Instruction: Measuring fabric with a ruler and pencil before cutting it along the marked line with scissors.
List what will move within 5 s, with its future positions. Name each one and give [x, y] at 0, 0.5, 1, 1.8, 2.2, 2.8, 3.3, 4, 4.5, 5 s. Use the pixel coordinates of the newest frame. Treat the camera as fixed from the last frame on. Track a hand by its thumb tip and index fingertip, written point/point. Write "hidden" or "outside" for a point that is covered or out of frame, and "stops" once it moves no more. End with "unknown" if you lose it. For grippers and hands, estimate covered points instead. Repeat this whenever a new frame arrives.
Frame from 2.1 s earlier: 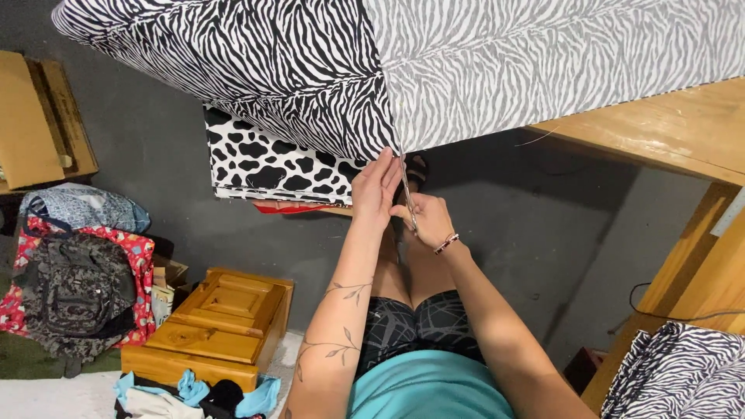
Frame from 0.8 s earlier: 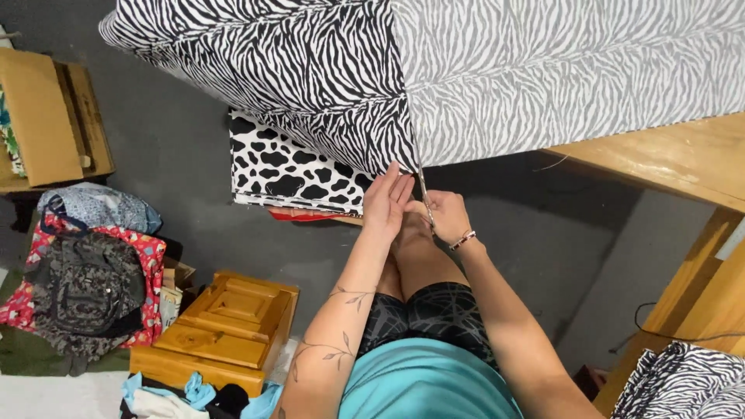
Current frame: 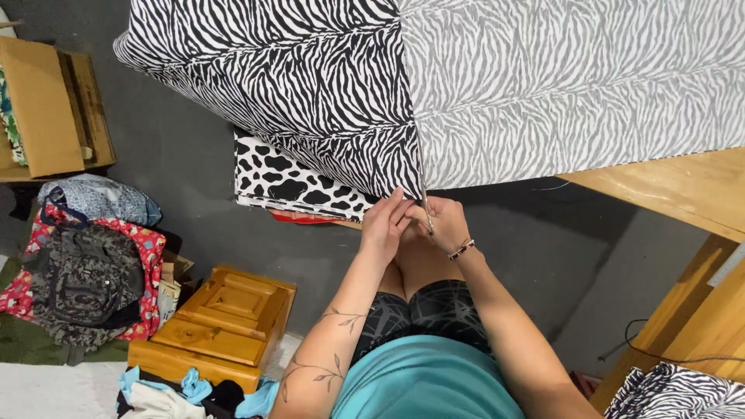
metal scissors: [425, 200] [424, 186] [426, 185] [424, 156] [422, 143] [424, 142] [417, 121] [419, 116] [414, 92] [412, 88]
left hand: [401, 187]/[397, 203] [402, 187]/[397, 203] [403, 187]/[398, 203] [404, 186]/[398, 204] [408, 186]/[401, 205] [407, 194]/[399, 212] [407, 193]/[395, 213] [413, 197]/[408, 210] [408, 197]/[398, 212] [404, 208]/[395, 219]
right hand: [404, 202]/[424, 224] [405, 190]/[423, 209] [404, 186]/[424, 208] [403, 164]/[424, 187] [406, 152]/[425, 172] [406, 150]/[425, 171] [397, 129]/[419, 154] [399, 121]/[424, 146] [393, 102]/[417, 134] [393, 95]/[422, 124]

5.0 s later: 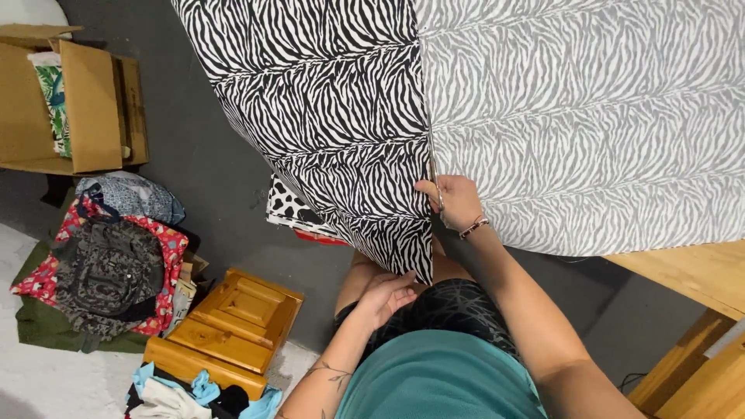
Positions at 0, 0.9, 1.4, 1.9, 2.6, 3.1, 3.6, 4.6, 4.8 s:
metal scissors: [434, 172] [436, 151] [434, 139] [432, 121] [430, 126] [430, 108] [433, 96] [430, 60] [429, 58]
small black-and-white zebra fabric piece: [328, 119] [325, 118] [311, 59] stops
left hand: [416, 273]/[407, 279] [423, 273]/[404, 278] [434, 276]/[423, 290] [325, 29]/[283, 3] [320, 28]/[285, 2] stops
right hand: [416, 177]/[439, 204] [416, 157]/[435, 188] [413, 147]/[436, 175] [416, 131]/[432, 163] [408, 133]/[433, 159] [410, 107]/[433, 138] [410, 96]/[431, 130] [409, 59]/[428, 105] [403, 62]/[429, 101]

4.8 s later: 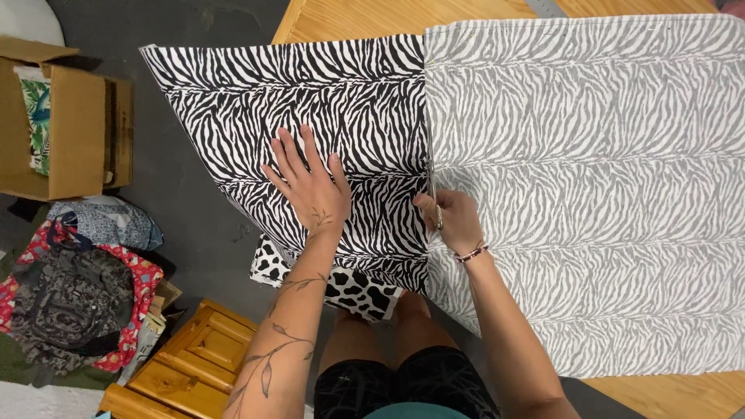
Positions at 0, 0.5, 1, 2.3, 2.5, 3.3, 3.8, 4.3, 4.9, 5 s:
metal scissors: [434, 190] [433, 177] [433, 168] [432, 132] [431, 131] [431, 114] [494, 80] [460, 220] [730, 288] [710, 276]
small black-and-white zebra fabric piece: [319, 154] [319, 154] [319, 154] [319, 154] [319, 154] [319, 154] [319, 154] [319, 154] [412, 206] [434, 188]
left hand: [330, 151]/[303, 125] [331, 152]/[302, 125] [331, 153]/[303, 125] [332, 154]/[303, 126] [331, 154]/[304, 126] [334, 154]/[304, 125] [333, 153]/[303, 126] [333, 154]/[302, 131] [245, 262]/[219, 246] [267, 239]/[249, 212]
right hand: [409, 192]/[430, 226] [408, 181]/[426, 216] [406, 170]/[430, 203] [406, 129]/[427, 168] [404, 132]/[429, 168] [404, 114]/[426, 153] [457, 97]/[453, 139] [414, 230]/[450, 225] [607, 255]/[640, 268] [608, 255]/[633, 267]

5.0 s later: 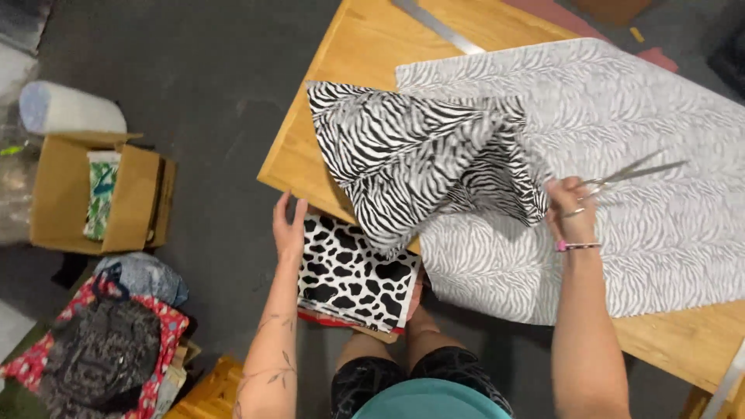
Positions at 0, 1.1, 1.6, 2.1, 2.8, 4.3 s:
metal scissors: [613, 178] [518, 287] [420, 352] [413, 306] [567, 338] [688, 304]
large pale zebra-print fabric: [594, 169] [594, 169] [594, 169] [594, 169] [554, 168] [533, 172]
small black-and-white zebra fabric piece: [419, 163] [345, 259] [314, 330] [353, 277] [335, 268] [335, 268]
left hand: [305, 197]/[289, 189] [224, 331]/[174, 287] [203, 364]/[201, 345] [328, 285]/[305, 265] [483, 277]/[476, 256] [606, 342]/[608, 305]
right hand: [547, 184]/[567, 189] [469, 321]/[499, 301] [416, 385]/[429, 371] [404, 322]/[423, 320] [538, 346]/[551, 353] [656, 311]/[671, 322]

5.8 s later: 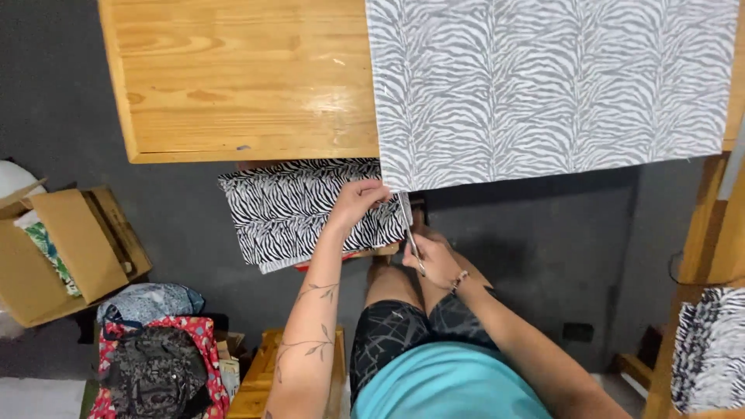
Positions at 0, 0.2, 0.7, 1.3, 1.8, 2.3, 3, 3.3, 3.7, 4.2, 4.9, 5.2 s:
metal scissors: [410, 235] [402, 232] [393, 220] [393, 223] [391, 233] [399, 248] [396, 235] [394, 215] [392, 220] stops
large pale zebra-print fabric: [553, 70] [546, 57] [526, 102] [515, 113] [524, 108] [528, 105] [517, 107] [517, 99] [518, 95] [517, 94] [512, 93] [508, 91]
left hand: [392, 188]/[388, 186] [388, 190]/[389, 189] [390, 189]/[392, 188] [385, 190]/[386, 191] [383, 201]/[385, 200] [377, 179]/[373, 175] [384, 191]/[379, 180] [386, 195]/[381, 184] [384, 201]/[381, 190] [381, 207]/[379, 197] [378, 219]/[377, 211] [380, 233]/[378, 225]
right hand: [398, 261]/[406, 256] [388, 252]/[397, 251] [375, 240]/[388, 244] [376, 241]/[395, 251] [371, 254]/[389, 262] [386, 272]/[397, 276] [378, 253]/[394, 257] [373, 235]/[387, 245] [373, 237]/[392, 252] [372, 238]/[389, 253] [371, 241]/[393, 256] [377, 238]/[397, 249]

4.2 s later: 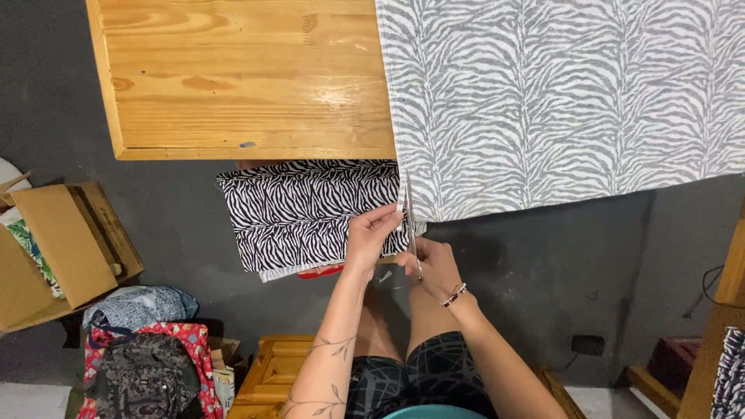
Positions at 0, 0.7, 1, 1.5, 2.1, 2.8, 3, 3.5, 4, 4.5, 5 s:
metal scissors: [413, 233] [413, 237] [415, 235] [412, 231] [411, 226] [400, 199] [399, 197] [397, 190] [395, 189] [394, 189] [400, 191]
large pale zebra-print fabric: [570, 88] [563, 87] [557, 84] [551, 82] [547, 70] [547, 45] [548, 43] [544, 41] [541, 43] stops
left hand: [401, 215]/[398, 204] [398, 229]/[395, 220] [399, 245]/[396, 235] [399, 252]/[396, 241] [403, 258]/[404, 248] [402, 264]/[401, 252] [400, 265]/[400, 253] [400, 266]/[402, 260] [404, 272]/[407, 264] [410, 268]/[411, 262] [412, 271]/[408, 264]
right hand: [390, 250]/[409, 267] [389, 254]/[413, 270] [396, 250]/[417, 262] [393, 251]/[416, 263] [392, 243]/[414, 255] [385, 222]/[405, 235] [383, 218]/[404, 234] [383, 211]/[412, 220] [380, 211]/[406, 226] [378, 207]/[408, 225] [381, 204]/[407, 221]

